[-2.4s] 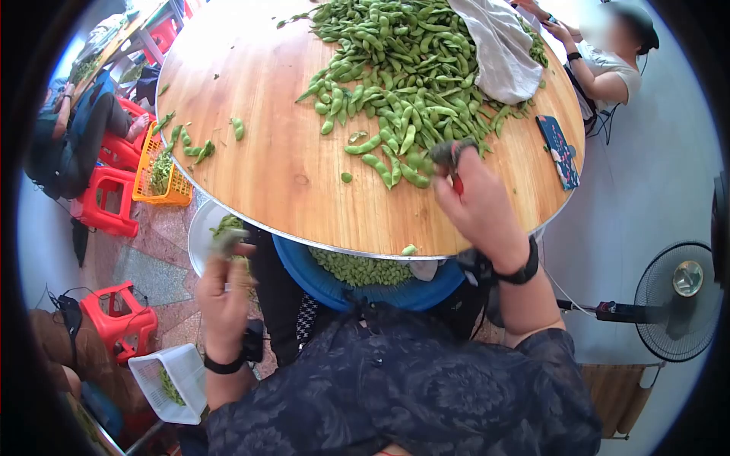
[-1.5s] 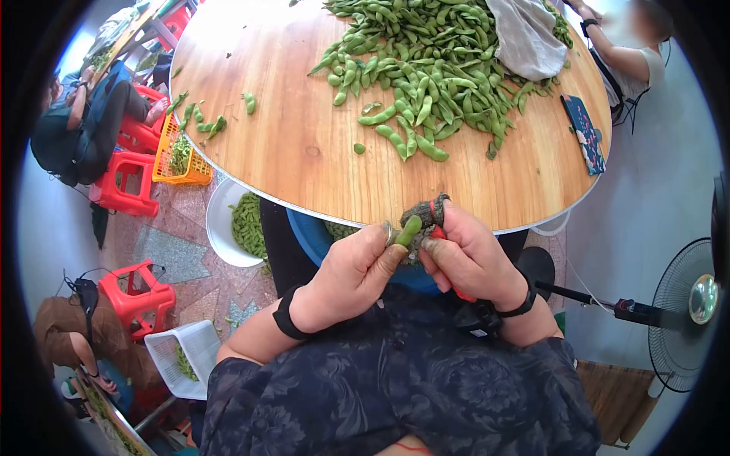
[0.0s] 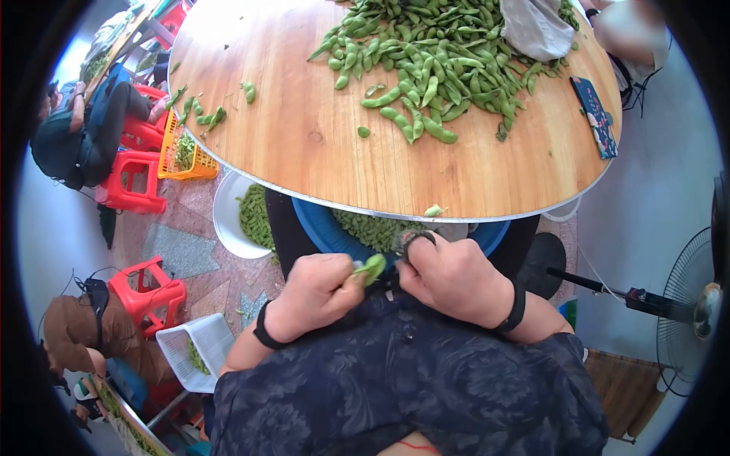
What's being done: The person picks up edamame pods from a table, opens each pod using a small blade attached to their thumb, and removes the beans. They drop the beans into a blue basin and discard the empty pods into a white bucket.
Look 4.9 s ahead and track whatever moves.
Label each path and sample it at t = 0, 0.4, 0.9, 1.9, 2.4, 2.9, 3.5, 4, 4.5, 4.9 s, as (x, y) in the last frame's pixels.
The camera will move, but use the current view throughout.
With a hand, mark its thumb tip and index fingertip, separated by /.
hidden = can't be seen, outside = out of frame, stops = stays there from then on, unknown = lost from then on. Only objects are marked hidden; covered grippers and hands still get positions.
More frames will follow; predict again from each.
small red-handled blade: hidden hidden (456, 148) (447, 236) (446, 269) (450, 271) (437, 253) (429, 255) (424, 272) (437, 278)
green edamame pod: hidden hidden (431, 135) (412, 233) (410, 256) (410, 237) (414, 238) (407, 251) (407, 280) (405, 239)
left hand: (362, 277)/(337, 287) (241, 235)/(227, 230) (355, 248)/(354, 243) (404, 252)/(395, 252) (391, 245)/(412, 286) (400, 247)/(389, 265) (411, 252)/(388, 260) (396, 266)/(386, 284) (398, 298)/(374, 295) (398, 260)/(373, 248)
right hand: (406, 269)/(415, 256) (443, 222)/(438, 202) (441, 152)/(443, 125) (436, 244)/(425, 232) (427, 254)/(410, 251) (434, 242)/(412, 235) (420, 248)/(416, 241) (414, 267)/(415, 250) (416, 282)/(422, 263) (413, 247)/(410, 245)

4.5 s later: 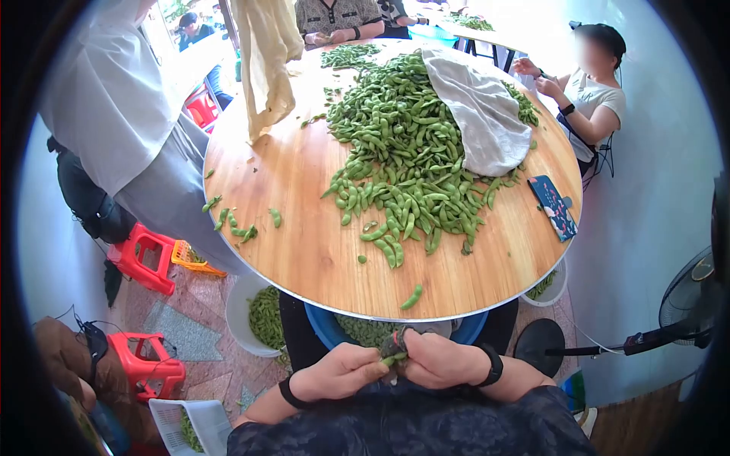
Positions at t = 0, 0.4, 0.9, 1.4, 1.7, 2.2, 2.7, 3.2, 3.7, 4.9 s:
small red-handled blade: (406, 353) (415, 356) (407, 355) (398, 348) (407, 348) (422, 347) (437, 347) hidden hidden (415, 334)
green edamame pod: (394, 359) (391, 331) (379, 326) (382, 356) (376, 352) (393, 349) (410, 344) (377, 360) hidden hidden
green edamame pod: (412, 298) (412, 298) (412, 298) (412, 298) (412, 298) (412, 298) (412, 298) (412, 298) hidden (399, 334)
left hand: (387, 371)/(370, 371) (387, 347)/(369, 338) (363, 321)/(371, 343) (382, 358)/(363, 365) (367, 350)/(355, 362) (379, 353)/(385, 349) (375, 376)/(387, 360) (377, 373)/(390, 351) (309, 347)/(314, 328) (393, 344)/(381, 345)
right hand: (400, 361)/(404, 347) (397, 336)/(395, 336) (387, 336)/(386, 334) (386, 359)/(396, 344) (400, 346)/(414, 338) (394, 364)/(399, 357) (422, 346)/(421, 332) (394, 363)/(398, 352) (413, 299)/(406, 292) (407, 337)/(404, 334)

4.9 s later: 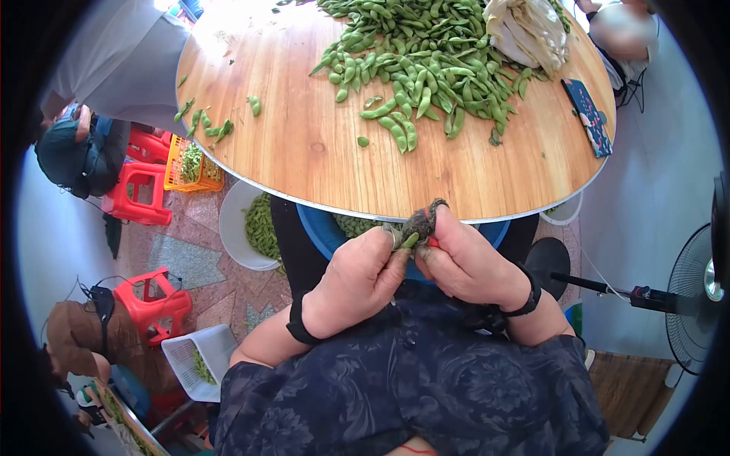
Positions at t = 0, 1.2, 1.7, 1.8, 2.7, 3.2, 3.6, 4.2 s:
green edamame pod: (411, 241) (406, 244) (403, 249) (402, 252) (408, 259) (385, 242) hidden hidden
green edamame pod: (408, 131) (408, 131) (408, 131) (408, 131) (408, 131) (408, 131) (403, 132) (409, 217)
left hand: (404, 255)/(389, 257) (400, 241)/(409, 255) (399, 254)/(407, 258) (399, 253)/(406, 257) (390, 252)/(405, 257) (373, 247)/(388, 240) (229, 238)/(210, 217) (402, 238)/(411, 233)
right hand: (423, 247)/(419, 242) (418, 247)/(425, 240) (414, 259)/(427, 252) (413, 259)/(425, 254) (422, 260)/(417, 244) (402, 225)/(410, 215) (411, 135)/(415, 117) (428, 218)/(418, 211)

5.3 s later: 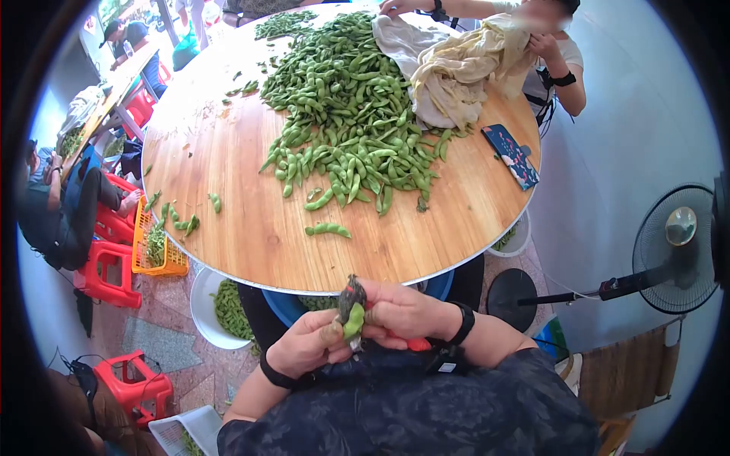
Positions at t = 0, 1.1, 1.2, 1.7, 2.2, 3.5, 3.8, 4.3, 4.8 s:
small red-handled blade: (399, 336) hidden hidden hidden (397, 340) hidden hidden hidden (386, 266)
green edamame pod: (355, 320) (348, 324) (347, 327) (350, 323) (369, 344) (365, 311) (355, 317) (220, 310) hidden
long green edamame pod: (328, 229) (328, 229) (328, 229) (328, 229) (328, 229) (328, 229) (328, 229) (342, 258) (355, 286)
left hand: (344, 325)/(356, 338) (344, 329)/(334, 330) (340, 331)/(330, 335) (343, 330)/(337, 338) (351, 350)/(339, 343) (350, 326)/(361, 313) (346, 316)/(360, 305) (237, 329)/(222, 303) (354, 298)/(361, 301)
right hand: (364, 315)/(352, 318) (355, 325)/(364, 319) (355, 326)/(364, 320) (365, 321)/(374, 314) (369, 334)/(366, 345) (382, 312)/(389, 305) (371, 318)/(373, 311) (336, 231)/(332, 223) (371, 273)/(371, 260)

